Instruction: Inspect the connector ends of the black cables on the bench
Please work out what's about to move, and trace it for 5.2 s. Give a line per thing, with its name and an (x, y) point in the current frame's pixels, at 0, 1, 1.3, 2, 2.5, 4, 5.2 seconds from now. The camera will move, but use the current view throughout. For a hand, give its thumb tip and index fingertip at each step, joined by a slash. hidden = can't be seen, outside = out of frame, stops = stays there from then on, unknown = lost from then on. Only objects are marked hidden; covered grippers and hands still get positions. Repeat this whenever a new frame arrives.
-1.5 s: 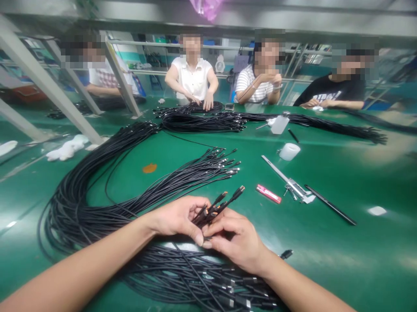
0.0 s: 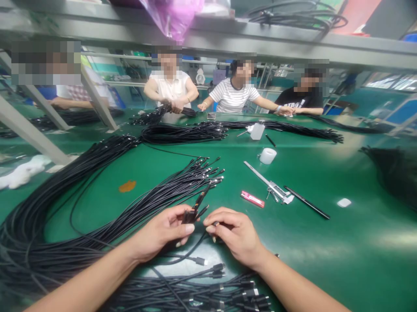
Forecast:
bunch of black cables: (194, 215) (197, 224) (198, 225) (196, 219) (193, 212) (192, 222) (199, 231)
left hand: (197, 228)/(197, 224) (199, 242)/(199, 228) (201, 244)/(200, 231) (200, 230)/(203, 220) (197, 219)/(199, 213) (199, 230)/(195, 224) (198, 247)/(198, 233)
right hand: (208, 228)/(204, 227) (204, 234)/(203, 231) (200, 238)/(204, 237) (214, 213)/(213, 218) (213, 211)/(210, 213) (205, 221)/(203, 223) (208, 218)/(212, 227)

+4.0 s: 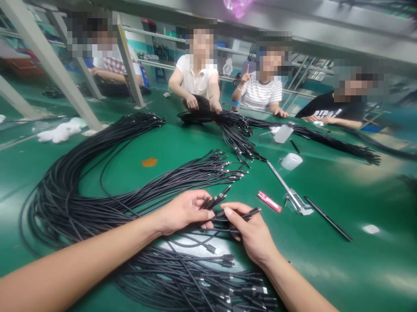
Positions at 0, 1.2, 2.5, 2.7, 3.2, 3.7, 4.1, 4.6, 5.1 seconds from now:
bunch of black cables: (212, 206) (217, 216) (215, 209) (209, 202) (201, 196) (197, 194) stops
pink lighter: (270, 202) (270, 202) (270, 202) (270, 202) (270, 202) (259, 196) (218, 209) (219, 209) (228, 212)
left hand: (220, 215)/(214, 209) (217, 230)/(216, 218) (219, 217)/(216, 213) (216, 209)/(212, 205) (213, 209)/(204, 205) (214, 207)/(199, 204) (213, 204)/(198, 201) (214, 207)/(200, 205) (214, 207)/(199, 201)
right hand: (226, 208)/(221, 210) (229, 206)/(229, 216) (230, 206)/(231, 203) (225, 216)/(226, 216) outside/(220, 267) (255, 197)/(258, 197) (216, 192)/(213, 205) (218, 197)/(213, 206) (227, 190)/(221, 198)

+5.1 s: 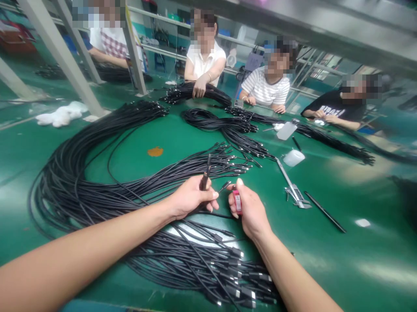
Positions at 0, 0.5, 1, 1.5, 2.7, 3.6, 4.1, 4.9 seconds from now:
pink lighter: (237, 201) (238, 193) (240, 198) (239, 200) (253, 193) stops
small metal nail clipper: (290, 194) (290, 194) (290, 194) (290, 194) (285, 192) (226, 193) (225, 196) (226, 198)
left hand: (225, 196)/(209, 190) (227, 197)/(211, 193) (225, 193)/(207, 188) (224, 194)/(208, 190) (220, 193)/(224, 178) (222, 182)/(219, 177) (224, 186)/(221, 180) (225, 188)/(223, 182)
right hand: (236, 180)/(228, 189) (223, 193)/(230, 180) (244, 178)/(229, 189) (238, 181)/(229, 192) (282, 193)/(282, 194) (222, 197)/(218, 196) (220, 200)/(217, 199) (220, 201)/(216, 200)

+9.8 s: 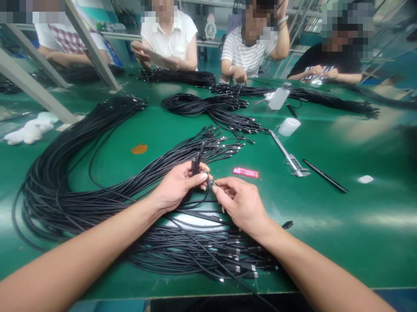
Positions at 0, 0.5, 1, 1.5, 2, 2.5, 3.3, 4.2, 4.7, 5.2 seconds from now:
bunch of black cables: (196, 169) (195, 168) (197, 168) (194, 167) (199, 171) (199, 172) (206, 178) (199, 174) (202, 179) (203, 179)
small metal nail clipper: (214, 184) (214, 184) (214, 182) (268, 164) (272, 165) stops
left hand: (212, 176)/(208, 171) (209, 174)/(207, 171) (210, 175)/(208, 172) (206, 172)/(205, 166) (211, 176)/(212, 176) (210, 182)/(206, 176) (213, 191)/(209, 186) (209, 190)/(204, 187) (208, 195)/(205, 190) (211, 194)/(205, 187)
right hand: (216, 188)/(212, 187) (216, 189)/(212, 184) (218, 186)/(212, 182) (268, 165)/(266, 163) (241, 167)/(233, 164) (212, 214)/(206, 219) (210, 186)/(214, 192) (222, 175)/(219, 177) (211, 189)/(212, 195) (221, 177)/(227, 188)

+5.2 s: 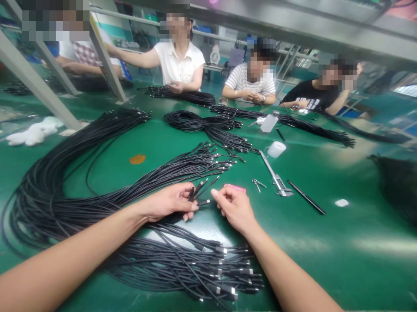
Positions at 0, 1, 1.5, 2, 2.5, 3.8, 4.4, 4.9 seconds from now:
bunch of black cables: (195, 192) (198, 191) (200, 185) (201, 191) (203, 206) (200, 191) (201, 193) (204, 200)
left hand: (201, 208)/(197, 200) (204, 204)/(202, 199) (205, 195)/(200, 194) (205, 208)/(198, 201) (208, 215)/(197, 209) (206, 206)/(200, 201) (205, 208)/(200, 203) (208, 209)/(206, 208)
right hand: (212, 191)/(217, 202) (205, 205)/(202, 207) (205, 203)/(207, 212) (215, 199)/(214, 191) (212, 201)/(212, 204) (211, 194)/(212, 196) (210, 194)/(216, 200) (212, 192)/(210, 196)

